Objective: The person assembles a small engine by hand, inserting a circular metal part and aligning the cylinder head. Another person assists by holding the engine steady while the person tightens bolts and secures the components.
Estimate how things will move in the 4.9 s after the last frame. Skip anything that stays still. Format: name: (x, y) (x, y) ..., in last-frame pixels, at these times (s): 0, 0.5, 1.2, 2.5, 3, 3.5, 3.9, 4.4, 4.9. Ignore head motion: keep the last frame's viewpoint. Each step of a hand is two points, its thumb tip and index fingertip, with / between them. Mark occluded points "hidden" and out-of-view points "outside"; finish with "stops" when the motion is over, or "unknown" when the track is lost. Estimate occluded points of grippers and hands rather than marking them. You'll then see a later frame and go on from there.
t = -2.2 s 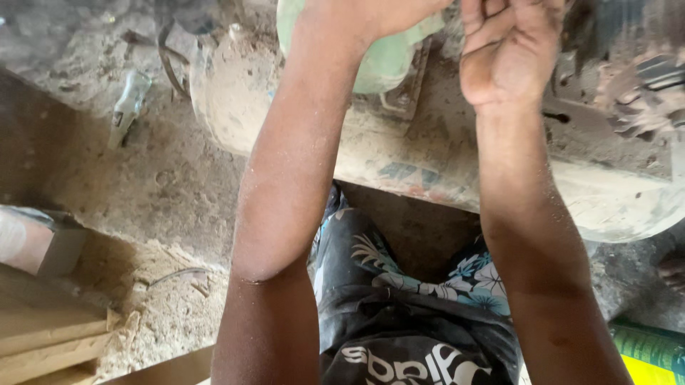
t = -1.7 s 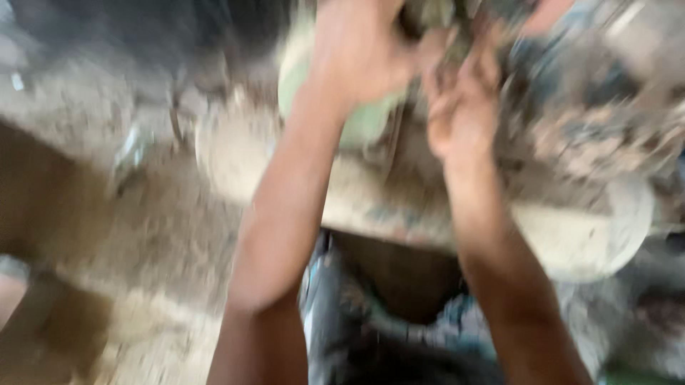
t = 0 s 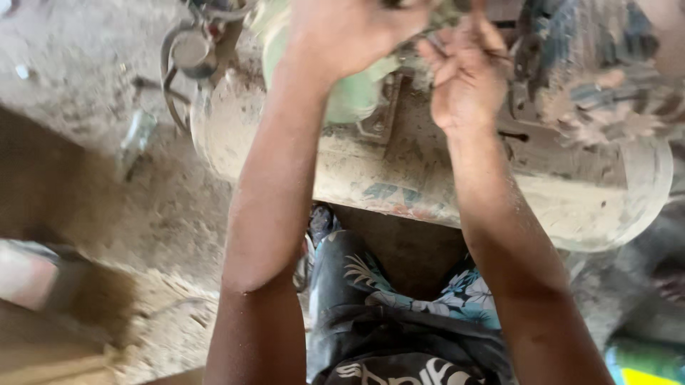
right hand: (466, 28)/(464, 11) (458, 35)/(456, 12) (464, 31)/(460, 9) (467, 37)/(463, 26) (464, 40)/(459, 30) (467, 30)/(461, 20) (462, 37)/(460, 16) (468, 39)/(465, 18) (471, 46)/(480, 37)

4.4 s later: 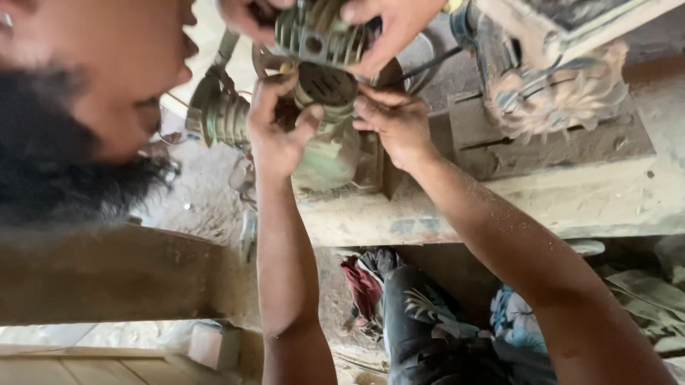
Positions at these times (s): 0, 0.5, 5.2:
green finned cylinder head: (320, 32) (320, 32) (386, 72)
right hand: (363, 99)/(359, 85) (364, 104)/(366, 96) (369, 95)/(359, 110)

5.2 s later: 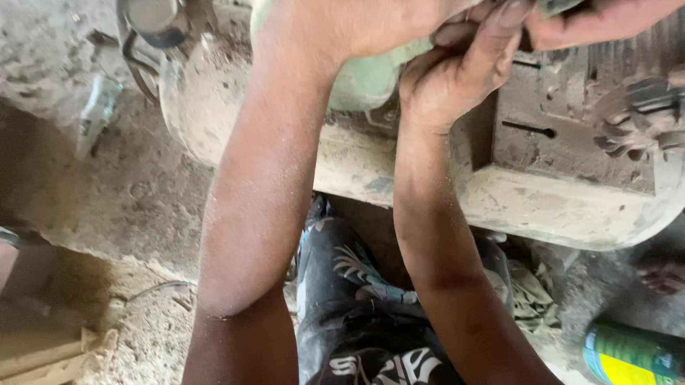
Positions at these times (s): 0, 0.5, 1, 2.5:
green finned cylinder head: (557, 4) outside outside outside
right hand: (509, 21)/(461, 32) (512, 14)/(480, 11) (492, 12)/outside outside

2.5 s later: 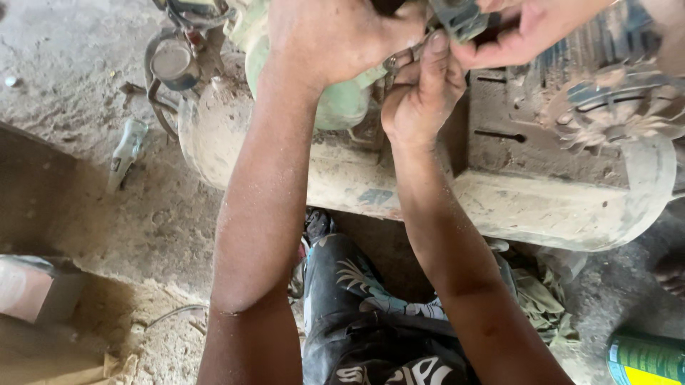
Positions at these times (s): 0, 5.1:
right hand: (443, 42)/(432, 36) (440, 65)/outside

